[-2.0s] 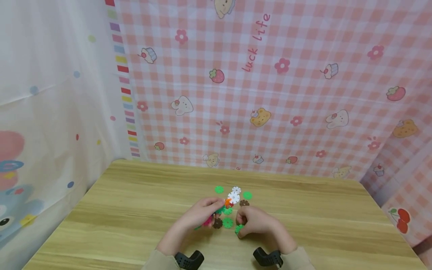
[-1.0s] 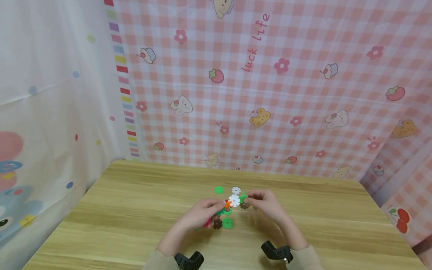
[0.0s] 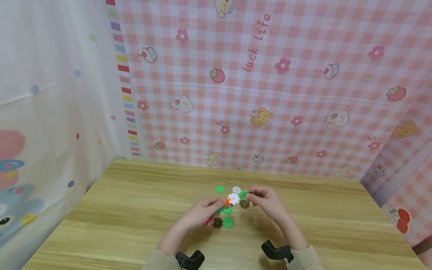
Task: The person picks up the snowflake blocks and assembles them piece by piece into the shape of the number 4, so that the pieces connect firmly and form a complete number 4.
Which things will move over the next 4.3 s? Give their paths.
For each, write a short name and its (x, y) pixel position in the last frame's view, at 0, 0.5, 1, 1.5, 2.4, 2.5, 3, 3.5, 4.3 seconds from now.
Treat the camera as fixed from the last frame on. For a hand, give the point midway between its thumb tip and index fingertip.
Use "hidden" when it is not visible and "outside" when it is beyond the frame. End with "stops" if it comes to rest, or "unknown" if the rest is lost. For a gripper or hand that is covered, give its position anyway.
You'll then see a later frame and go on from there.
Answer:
multicolored snowflake block chain: (219, 211) (219, 212) (219, 212) (221, 219) (222, 226) (222, 223) (219, 211) (220, 207) (229, 188)
green snowflake block: (243, 195) (242, 196) (240, 197) (244, 205) (243, 214) (243, 215) (242, 220) (241, 216) (244, 207)
left hand: (223, 203) (224, 205) (224, 206) (226, 213) (224, 214) (220, 205) (211, 188) (207, 182) (210, 182)
right hand: (244, 191) (240, 194) (239, 196) (240, 205) (233, 223) (232, 221) (228, 210) (227, 204) (233, 191)

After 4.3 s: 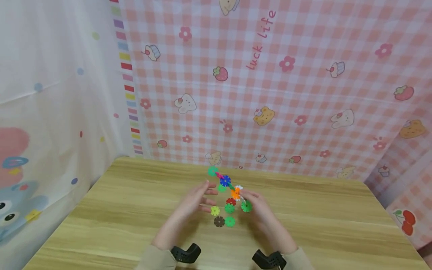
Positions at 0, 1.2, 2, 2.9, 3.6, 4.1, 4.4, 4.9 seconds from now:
multicolored snowflake block chain: (231, 187) (220, 191) (217, 189) (217, 193) (216, 193) (212, 192) (210, 192) (216, 193)
green snowflake block: (246, 206) (222, 221) (212, 217) (212, 222) stops
right hand: (236, 191) (219, 199) (216, 201) (211, 209) stops

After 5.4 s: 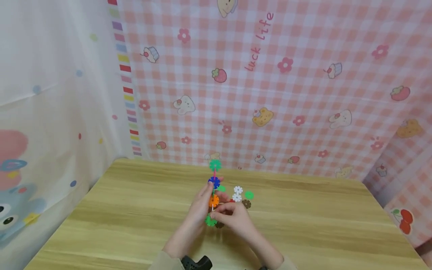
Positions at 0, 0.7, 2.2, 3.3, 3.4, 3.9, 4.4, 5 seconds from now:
multicolored snowflake block chain: (214, 192) (210, 191) (216, 200) (219, 205) stops
green snowflake block: (211, 221) (209, 218) (207, 226) stops
left hand: (218, 177) (213, 176) (221, 188) (225, 194) unknown
right hand: (211, 211) (225, 208) (245, 192) (246, 195) stops

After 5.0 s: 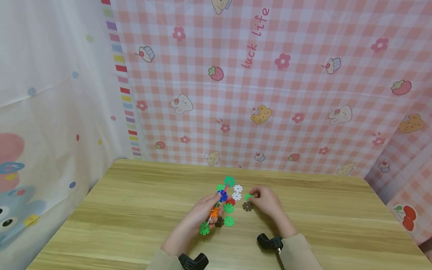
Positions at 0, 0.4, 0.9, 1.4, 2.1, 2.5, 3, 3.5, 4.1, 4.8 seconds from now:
multicolored snowflake block chain: (218, 205) (218, 205) (218, 205) (218, 204) (216, 202) (212, 197) stops
green snowflake block: (248, 197) (248, 197) (248, 199) (250, 199) (247, 200) (226, 218) (217, 217) stops
left hand: (224, 193) (224, 194) (224, 193) (223, 194) (222, 191) (217, 185) stops
right hand: (247, 194) (247, 194) (247, 195) (246, 196) (244, 196) (224, 214) (215, 214) stops

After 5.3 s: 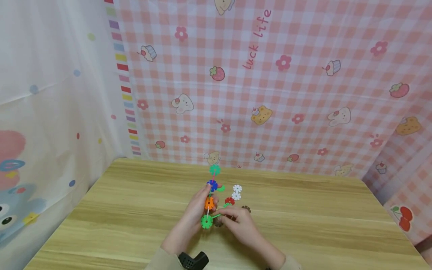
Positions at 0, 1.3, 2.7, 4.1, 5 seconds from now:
multicolored snowflake block chain: (211, 195) (211, 195) (207, 192) stops
green snowflake block: (207, 221) (208, 223) (205, 219) (198, 217) (200, 218)
green snowflake block: (215, 216) (215, 214) (212, 213) (205, 211) (206, 212)
left hand: (215, 182) (214, 182) (211, 179) stops
right hand: (215, 213) (211, 208) (211, 207) (214, 206) (214, 199)

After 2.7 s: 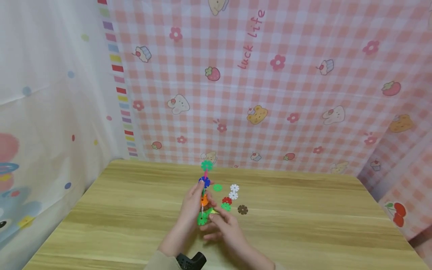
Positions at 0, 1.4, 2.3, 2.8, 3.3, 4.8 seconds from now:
yellow snowflake block: (214, 212) (211, 211) (211, 203) (209, 206) (208, 207) (206, 208)

